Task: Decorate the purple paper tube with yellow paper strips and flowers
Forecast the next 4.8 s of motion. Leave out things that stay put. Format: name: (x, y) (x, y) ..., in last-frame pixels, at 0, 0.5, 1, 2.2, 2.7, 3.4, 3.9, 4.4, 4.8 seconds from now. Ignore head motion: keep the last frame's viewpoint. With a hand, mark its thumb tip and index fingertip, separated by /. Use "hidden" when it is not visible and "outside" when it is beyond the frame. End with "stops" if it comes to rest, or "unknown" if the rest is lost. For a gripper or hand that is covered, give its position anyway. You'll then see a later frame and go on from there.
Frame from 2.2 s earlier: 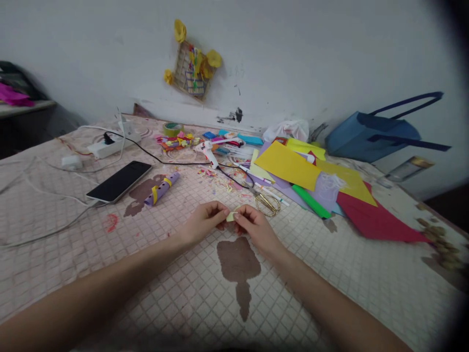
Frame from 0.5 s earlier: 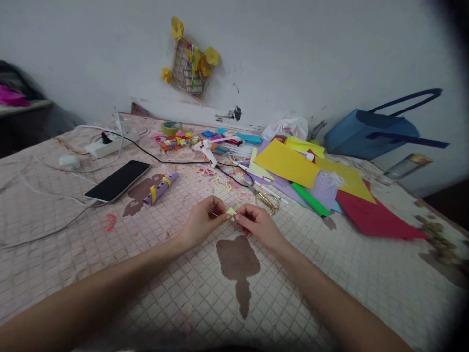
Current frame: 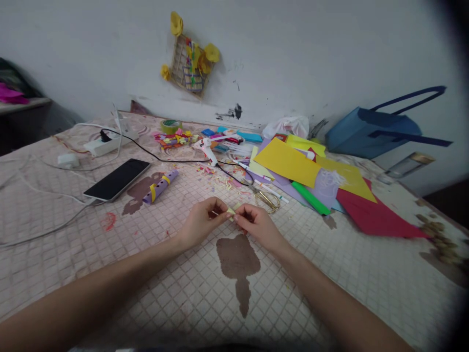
small pale yellow paper piece: (232, 212) (232, 215) (231, 216) (232, 216) (229, 214) (232, 213) (241, 205) (238, 206) (231, 209)
small pale yellow paper piece: hidden hidden hidden hidden hidden hidden (218, 205) (210, 198) (209, 196)
left hand: (232, 214)/(227, 214) (231, 212)/(226, 215) (230, 211)/(225, 215) (232, 214)/(227, 219) (234, 220)/(228, 226) (231, 212)/(226, 222) (221, 205)/(212, 213) (211, 197)/(210, 185) (230, 208)/(225, 216)
right hand: (234, 217)/(237, 222) (236, 211)/(236, 222) (237, 211)/(235, 224) (233, 215)/(235, 224) (235, 215)/(236, 224) (233, 218)/(237, 225) (242, 209)/(242, 204) (240, 210)/(244, 208) (234, 208)/(236, 210)

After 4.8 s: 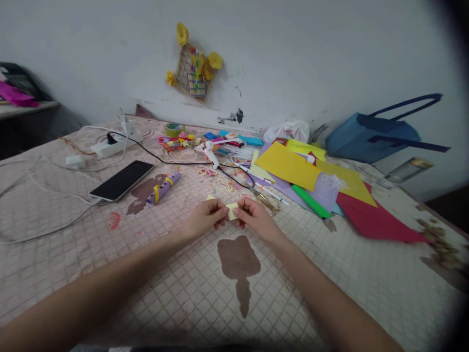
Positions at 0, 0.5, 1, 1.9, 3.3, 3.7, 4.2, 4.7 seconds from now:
left hand: (231, 210)/(227, 217) (228, 206)/(225, 213) (232, 213)/(226, 205) (233, 214)/(227, 215) (233, 212)/(229, 216) (234, 213)/(228, 218) (233, 211)/(228, 221) (235, 218)/(228, 225)

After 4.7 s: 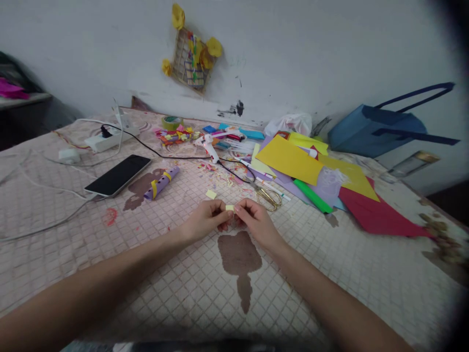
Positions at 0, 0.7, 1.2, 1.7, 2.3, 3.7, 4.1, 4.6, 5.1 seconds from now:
small pale yellow paper piece: (229, 208) (231, 210) (230, 217) (230, 208) (230, 207) (230, 212) (233, 210) (233, 214) (226, 198)
gold-handled scissors: (264, 194) (264, 194) (264, 194) (262, 189) (270, 185) (252, 197) (253, 196) (252, 197) (242, 207)
left hand: (236, 213)/(228, 221) (232, 206)/(227, 217) (235, 213)/(228, 220) (233, 209)/(226, 216) (233, 208)/(226, 214) (239, 222)/(231, 227) (235, 211)/(228, 217) (235, 213)/(229, 218) (226, 198)/(222, 203)
right hand: (236, 207)/(237, 216) (236, 207)/(237, 217) (235, 210)/(236, 220) (260, 195)/(264, 195) (270, 188)/(270, 191) (237, 211)/(243, 209) (237, 209)/(243, 208) (238, 210)/(243, 208) (239, 210)/(241, 222)

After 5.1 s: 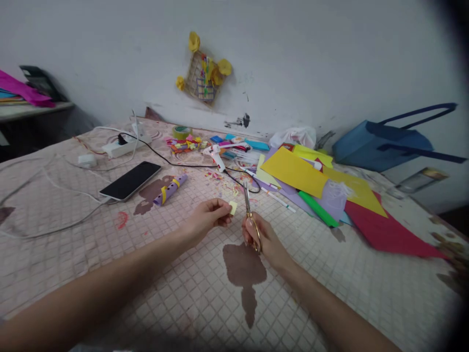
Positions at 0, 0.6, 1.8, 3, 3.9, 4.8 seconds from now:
gold-handled scissors: (250, 217) (243, 225) stops
left hand: (233, 207)/(229, 212) (229, 203)/(225, 207) stops
right hand: (246, 219)/(247, 232) (237, 229)/(247, 242) stops

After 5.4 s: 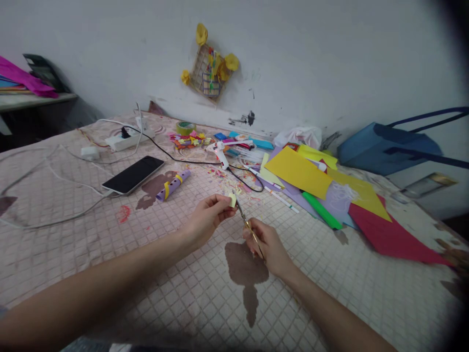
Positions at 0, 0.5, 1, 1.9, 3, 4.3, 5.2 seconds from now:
small pale yellow paper piece: (232, 199) (233, 199) (231, 199) (233, 200) (232, 200) (240, 209) (232, 198)
gold-handled scissors: (248, 225) (248, 224) (248, 224) (252, 224) (252, 224) (260, 211) (249, 223)
left hand: (231, 200)/(231, 204) (231, 200)/(229, 203) (230, 198)/(229, 201) (233, 198)/(230, 203) (232, 199)/(229, 204) (239, 209)/(237, 213) (231, 199)/(231, 204)
right hand: (242, 229)/(251, 241) (241, 229)/(250, 242) (241, 230)/(251, 242) (246, 228)/(255, 241) (246, 230)/(255, 241) (252, 216)/(254, 227) (242, 228)/(252, 240)

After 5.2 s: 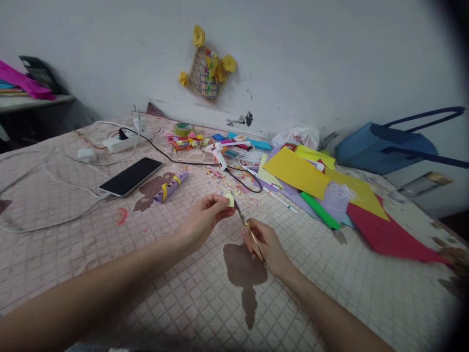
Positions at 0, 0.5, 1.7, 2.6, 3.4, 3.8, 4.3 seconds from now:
small pale yellow paper piece: (230, 199) (230, 200) (248, 224) (231, 201) stops
gold-handled scissors: (247, 224) (246, 224) (256, 219) (249, 226) stops
left hand: (229, 200)/(229, 205) (229, 201)/(228, 205) (246, 227)/(244, 228) (231, 201)/(228, 205) stops
right hand: (240, 229)/(251, 242) (239, 230)/(249, 242) (250, 224)/(248, 232) (241, 233)/(251, 242) stops

